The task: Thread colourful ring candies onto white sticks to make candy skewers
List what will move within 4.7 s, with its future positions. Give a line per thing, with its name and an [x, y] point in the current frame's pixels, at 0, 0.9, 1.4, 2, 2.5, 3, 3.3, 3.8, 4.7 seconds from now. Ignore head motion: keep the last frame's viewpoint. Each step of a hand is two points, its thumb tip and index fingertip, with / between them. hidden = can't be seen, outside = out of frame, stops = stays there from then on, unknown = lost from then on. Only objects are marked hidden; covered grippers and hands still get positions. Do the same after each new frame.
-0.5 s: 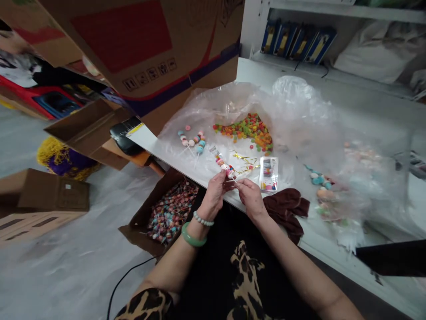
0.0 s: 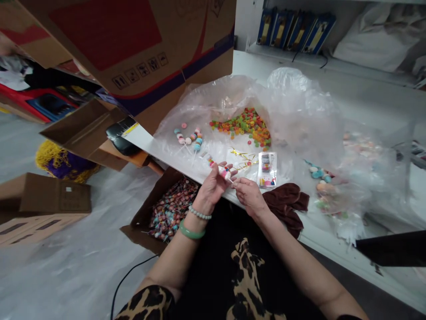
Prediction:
wrapped pastel candy skewer: [220, 171] [227, 164] [220, 167] [217, 171] [215, 167] [217, 167] [219, 171] [217, 168] [212, 159]
left hand: [222, 163]/[228, 167] [235, 172]/[235, 175] [234, 176]/[229, 188] [233, 172]/[234, 175] [226, 170]/[231, 169] [227, 172]/[232, 179] [237, 175]/[236, 181] [230, 181]/[231, 188] [212, 169]/[210, 175]
right hand: [233, 183]/[235, 187] [234, 179]/[232, 184] [234, 184]/[234, 189] [235, 188]/[235, 185] [237, 180]/[235, 179] [232, 189]/[234, 185] [229, 187]/[231, 193] [233, 183]/[233, 179] [246, 154]/[244, 155]

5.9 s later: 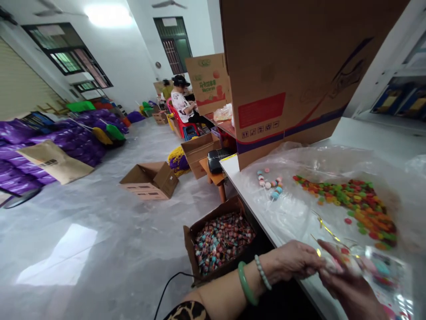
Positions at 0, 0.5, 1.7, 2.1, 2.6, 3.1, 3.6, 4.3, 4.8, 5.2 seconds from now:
pink, orange and blue candy skewer: [277, 189] [277, 189] [277, 189] [277, 189] [277, 189] [277, 189] [282, 190] [289, 221] [284, 191] [274, 173]
clear printed candy wrapper: hidden hidden hidden [387, 284] [320, 256] [272, 207] [269, 214] [282, 214] [248, 190] [246, 181]
left hand: [331, 264]/[319, 269] [301, 277]/[301, 284] unknown
right hand: [320, 264]/[319, 248] [315, 276]/[308, 280] [357, 273]/[354, 270] [414, 297]/[408, 297] outside/[385, 319] [342, 275]/[348, 284] [285, 204]/[283, 207] [299, 238]/[295, 245] [294, 203]/[291, 207] [281, 177]/[281, 179]

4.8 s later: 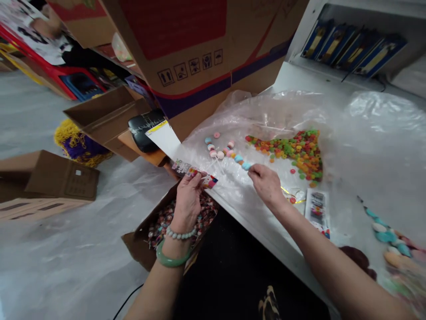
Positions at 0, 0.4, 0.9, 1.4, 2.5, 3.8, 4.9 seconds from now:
pink, orange and blue candy skewer: [238, 159] [224, 138] [225, 137] [226, 136] [296, 208] [288, 201] [295, 226]
clear printed candy wrapper: [194, 174] [189, 160] hidden hidden [248, 193] [271, 216] [266, 207]
left hand: [203, 172]/[201, 173] [196, 158]/[196, 159] unknown
right hand: [251, 172]/[248, 176] [234, 142]/[234, 144] unknown

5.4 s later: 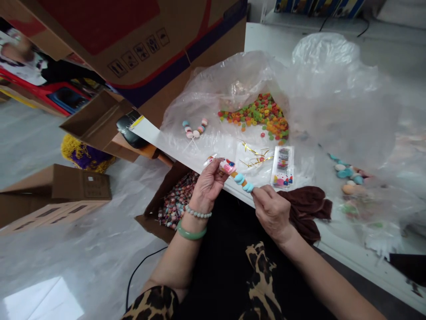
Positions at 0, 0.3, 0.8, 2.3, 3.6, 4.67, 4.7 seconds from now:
clear printed candy wrapper: [220, 164] [224, 169] [225, 165] [226, 166] [222, 169] [229, 170] [229, 170]
left hand: [219, 159]/[220, 161] [227, 166]/[228, 168] [232, 171]/[233, 168] [233, 172]/[237, 177] [226, 167]/[227, 171] [235, 170]/[239, 172] [234, 170]/[238, 172]
right hand: [257, 193]/[250, 194] [251, 194]/[251, 199] [248, 196]/[251, 199] [254, 190]/[250, 196] [250, 190]/[251, 194] [243, 192]/[246, 192] [244, 191]/[247, 191]

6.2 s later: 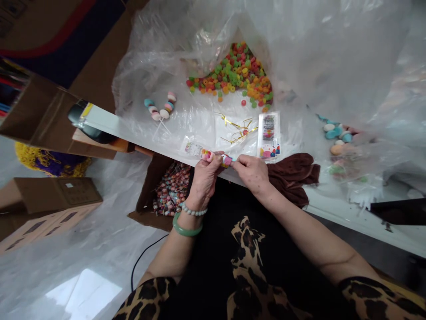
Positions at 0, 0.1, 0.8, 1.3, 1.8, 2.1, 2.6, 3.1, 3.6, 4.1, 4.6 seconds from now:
pink, orange and blue candy skewer: [217, 158] [217, 156] [213, 151] [212, 148] [210, 153] [207, 153] [204, 148] [200, 148] [214, 147] [209, 153] [212, 149]
clear printed candy wrapper: [207, 154] [209, 154] [207, 148] [208, 146] [204, 150] [204, 151] [204, 148] [200, 148] [214, 147] [209, 153] [212, 149]
left hand: [222, 156]/[221, 154] [224, 156]/[223, 155] [212, 148]/[221, 152] [214, 149]/[221, 153] [216, 148]/[223, 151] [208, 144]/[218, 150] [225, 157]/[222, 160] [219, 152]/[221, 159] [225, 159]/[232, 167] [233, 155]/[238, 152] [222, 169]/[225, 180]
right hand: [232, 162]/[237, 172] [232, 163]/[234, 171] [227, 164]/[226, 169] [225, 161]/[222, 163] [223, 159]/[224, 166] [227, 168]/[225, 173] [230, 170]/[225, 167] [226, 172]/[222, 175] [224, 167]/[227, 177] [230, 166]/[230, 168] [210, 162]/[214, 154]

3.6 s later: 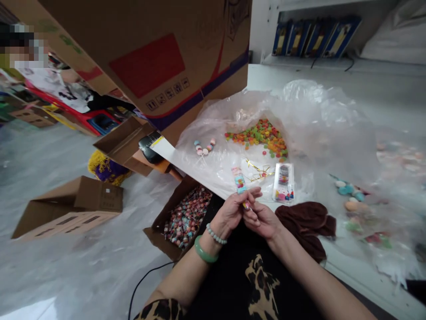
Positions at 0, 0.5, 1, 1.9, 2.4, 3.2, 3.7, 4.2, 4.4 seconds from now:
pink, orange and blue candy skewer: [240, 181] [234, 186] [237, 183] [217, 170] [239, 163] [247, 171] [230, 185] [213, 199] [217, 192]
clear printed candy wrapper: [240, 181] [234, 186] [237, 183] [217, 170] [239, 163] [247, 171] [230, 185] [213, 199] [218, 192]
gold twist tie: hidden hidden hidden [248, 161] [232, 171] [237, 182] [229, 184] [220, 185] [226, 193]
left hand: [247, 191]/[251, 199] [252, 191]/[257, 189] [244, 199]/[244, 211] [216, 179]/[214, 188] [233, 173]/[231, 183] [239, 180]/[236, 190] [223, 185]/[219, 187] [217, 180]/[225, 194] [221, 198]/[221, 197]
right hand: [245, 198]/[246, 207] [249, 199]/[249, 201] [235, 192]/[238, 187] [251, 159]/[248, 161] [236, 172]/[235, 179] [238, 187]/[240, 179] [227, 186]/[227, 193] [223, 186]/[227, 189] [222, 191]/[223, 195]

